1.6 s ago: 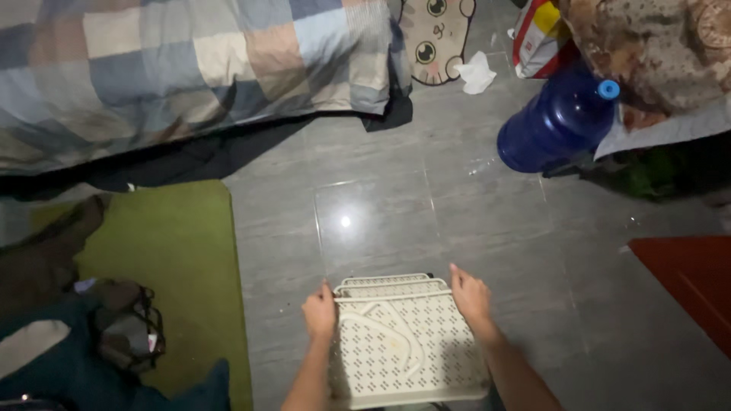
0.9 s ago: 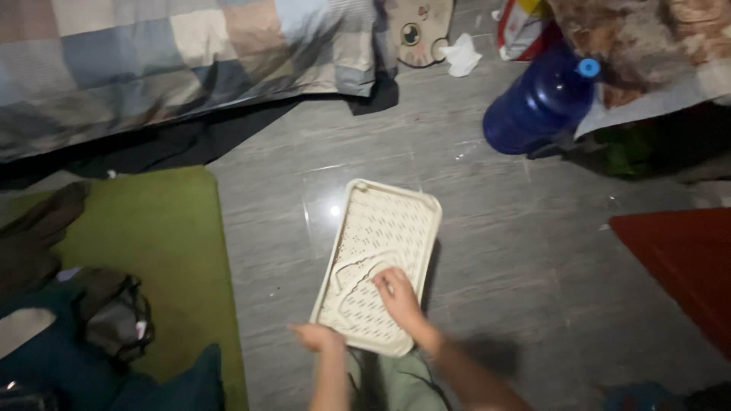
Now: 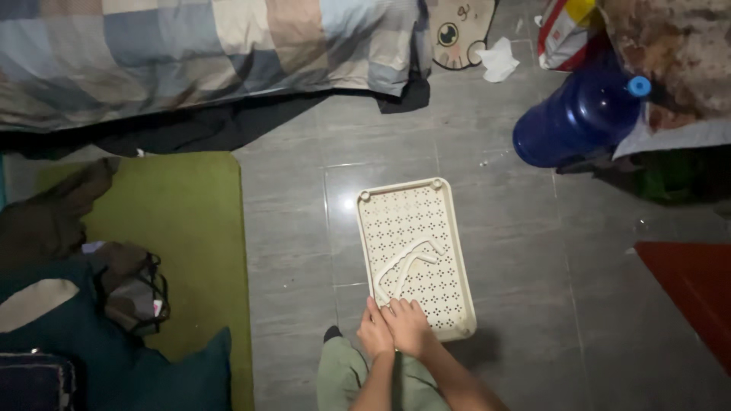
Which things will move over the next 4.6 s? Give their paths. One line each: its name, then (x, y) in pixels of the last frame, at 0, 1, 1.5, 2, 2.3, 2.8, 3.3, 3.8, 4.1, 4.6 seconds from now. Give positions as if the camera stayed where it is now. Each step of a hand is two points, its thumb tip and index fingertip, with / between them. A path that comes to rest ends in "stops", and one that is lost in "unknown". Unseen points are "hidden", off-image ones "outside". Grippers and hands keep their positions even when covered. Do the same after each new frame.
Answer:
cream three-tier plastic rack: (415, 258) (412, 261) (400, 258) (392, 266) (392, 267) (393, 266) (384, 289) (403, 260) (406, 266) (391, 293)
pair of cream plastic handles: (404, 265) (403, 270) (391, 268) (382, 277) (382, 278) (384, 275) (390, 294) (420, 275) (421, 280) (404, 300)
left hand: (371, 296)/(374, 302) (372, 299)/(373, 306) (360, 302)/(362, 309) (351, 303)/(348, 318) (352, 303)/(347, 314) (353, 300)/(347, 310) (372, 339)/(380, 356) (295, 280)/(308, 292) (333, 264)/(328, 269) (318, 302)/(319, 314)
right hand: (383, 323)/(383, 308) (478, 283)/(469, 305) (463, 288)/(456, 306) (445, 298)/(435, 309) (445, 298)/(433, 312) (446, 296)/(433, 315) (449, 290)/(455, 305) (462, 303)/(495, 298) (465, 300)/(473, 298) (461, 286)/(468, 299)

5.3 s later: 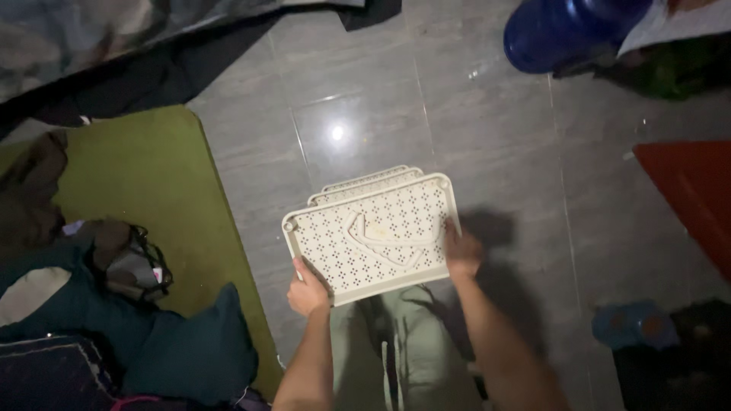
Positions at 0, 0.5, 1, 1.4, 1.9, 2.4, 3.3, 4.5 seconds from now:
cream three-tier plastic rack: (372, 236) (376, 225) (359, 203) (364, 199) (367, 208) (358, 209) (353, 207) (379, 197)
pair of cream plastic handles: (386, 241) (391, 228) (358, 190) (345, 195) (356, 190) (347, 195) (346, 196) (418, 156)
left hand: (298, 258)/(302, 266) (299, 253)/(304, 261) (369, 283)/(391, 270) (394, 271)/(407, 273) (361, 287)/(354, 289) (313, 251)/(328, 270) (330, 260)/(325, 260) (363, 268)/(351, 254)
right hand: (449, 220)/(457, 232) (448, 211)/(455, 215) (441, 176)/(461, 168) (415, 242)/(422, 231) (420, 251)/(420, 248) (413, 238)/(416, 240) (412, 231)/(422, 231) (454, 219)/(453, 222)

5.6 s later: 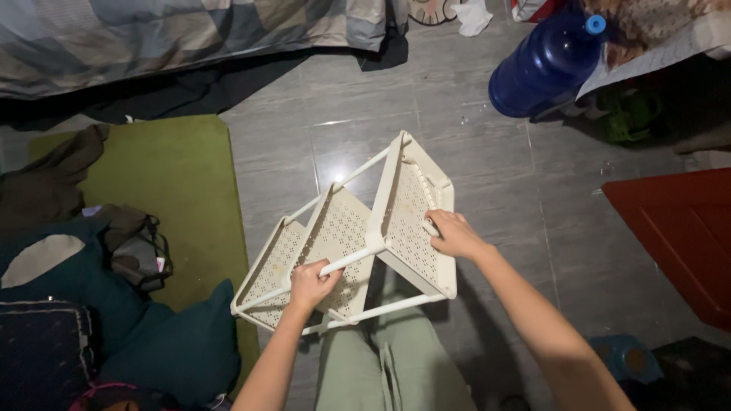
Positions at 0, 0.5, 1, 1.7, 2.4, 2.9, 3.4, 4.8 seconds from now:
cream three-tier plastic rack: (353, 242) (365, 236) (381, 224) (401, 216) (350, 246) (335, 268) (337, 281) (341, 282)
pair of cream plastic handles: (427, 196) (459, 179) (492, 226) hidden hidden (351, 248) (357, 261) hidden
left hand: (341, 267)/(329, 275) (341, 260)/(329, 269) (351, 256)/(349, 255) (351, 265)/(350, 264) (359, 258)/(344, 261) (344, 273)/(327, 275) (351, 282)/(335, 283) (385, 276)/(359, 273)
right hand: (433, 239)/(427, 215) (465, 200)/(463, 192) (487, 257)/(489, 252) (374, 275)/(369, 252) (467, 207)/(459, 198) (390, 226)/(385, 247) (394, 242)/(395, 260) (426, 234)/(413, 257)

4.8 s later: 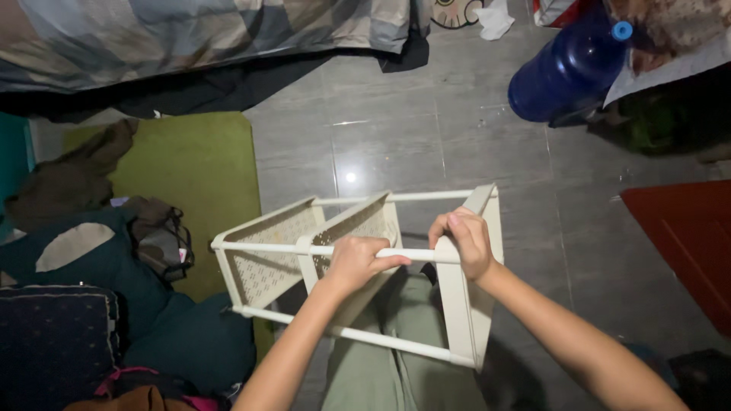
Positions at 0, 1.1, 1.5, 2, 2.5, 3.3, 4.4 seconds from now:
cream three-tier plastic rack: (363, 268) (374, 249) (363, 235) (359, 236) (349, 228) (389, 209) (370, 231)
pair of cream plastic handles: hidden (396, 230) (389, 210) (381, 213) (375, 208) hidden (394, 269)
left hand: (406, 265)/(380, 262) (405, 265)/(374, 260) (402, 259)/(368, 251) (397, 260)/(363, 254) (376, 229)/(359, 230) (349, 176)/(342, 174) (388, 242)/(380, 247)
right hand: (452, 222)/(437, 245) (440, 226)/(431, 242) (444, 223)/(431, 239) (433, 225)/(421, 238) (446, 251)/(446, 232) (405, 251)/(412, 241) (394, 226)/(398, 230)

